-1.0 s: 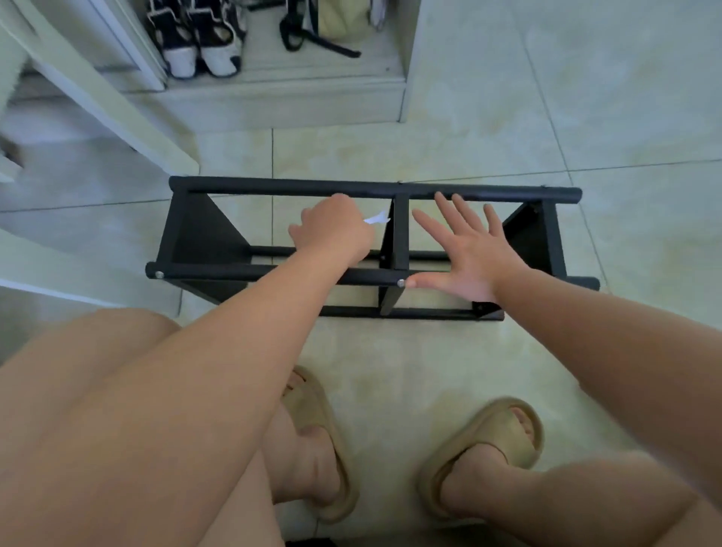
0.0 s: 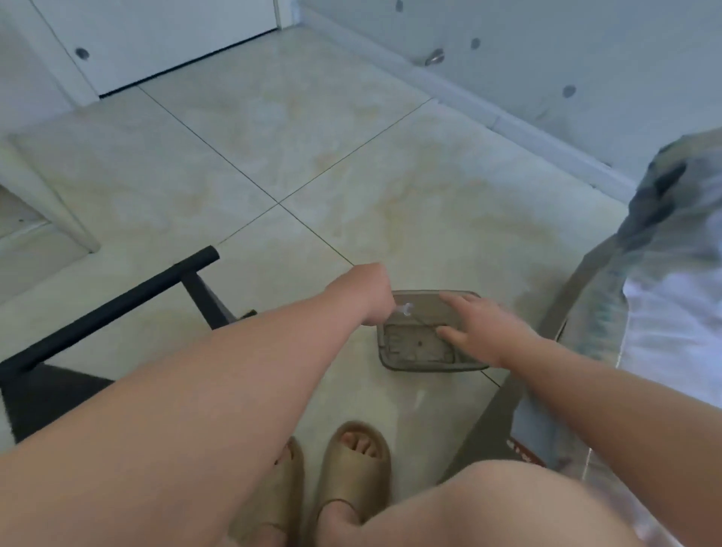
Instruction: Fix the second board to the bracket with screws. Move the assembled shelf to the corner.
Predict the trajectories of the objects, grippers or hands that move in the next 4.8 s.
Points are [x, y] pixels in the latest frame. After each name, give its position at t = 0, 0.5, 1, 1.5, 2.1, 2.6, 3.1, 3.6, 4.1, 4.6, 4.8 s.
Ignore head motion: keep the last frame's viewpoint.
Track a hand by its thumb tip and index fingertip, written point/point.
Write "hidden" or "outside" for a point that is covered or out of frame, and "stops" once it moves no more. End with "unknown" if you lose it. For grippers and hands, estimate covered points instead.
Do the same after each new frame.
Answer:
black three-tier shelf: [102, 355] [102, 355] [102, 355] [92, 415] [96, 407] [118, 302] [174, 185] [200, 148] [200, 146] [208, 140] [208, 140]
small silver wrench: [403, 308] [396, 331] [390, 353] hidden hidden hidden hidden hidden hidden hidden hidden
left hand: [378, 299]/[384, 301] [400, 329]/[401, 329] [318, 316]/[328, 320] [148, 411]/[163, 378] [109, 390]/[132, 376] [36, 269]/[38, 245] outside [42, 151]/[31, 123] [18, 167]/outside [62, 319]/[15, 259] [103, 343]/[66, 299]
right hand: [437, 326]/[438, 290] [427, 337]/[424, 324] [360, 303]/[354, 290] [254, 329]/[242, 306] [259, 314]/[250, 309] [134, 104]/[100, 74] outside outside outside [91, 274]/[93, 179] [170, 301]/[175, 232]

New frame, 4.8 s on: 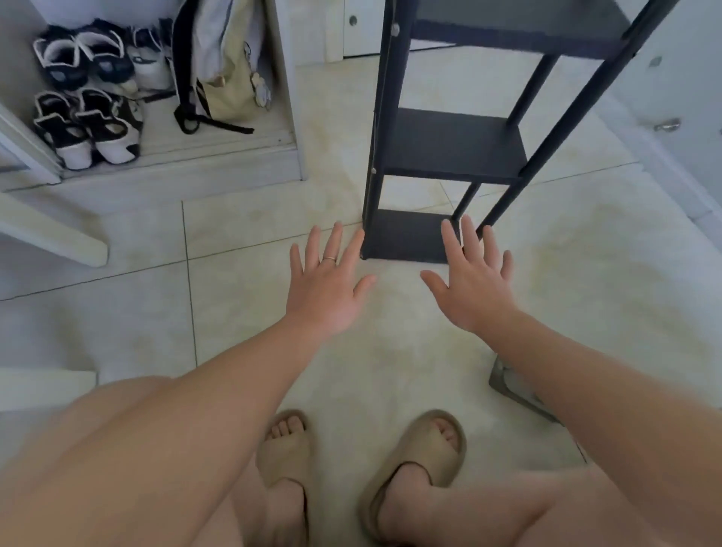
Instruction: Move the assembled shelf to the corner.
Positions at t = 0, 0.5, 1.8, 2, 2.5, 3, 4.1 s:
black three-tier shelf: [451, 144] [451, 144] [451, 144] [474, 148] [471, 129] [541, 9] outside
left hand: [371, 270]/[358, 229] [389, 239]/[369, 208] outside outside/[381, 8] outside outside outside
right hand: [427, 264]/[450, 218] [443, 257]/[459, 214] outside outside outside outside outside

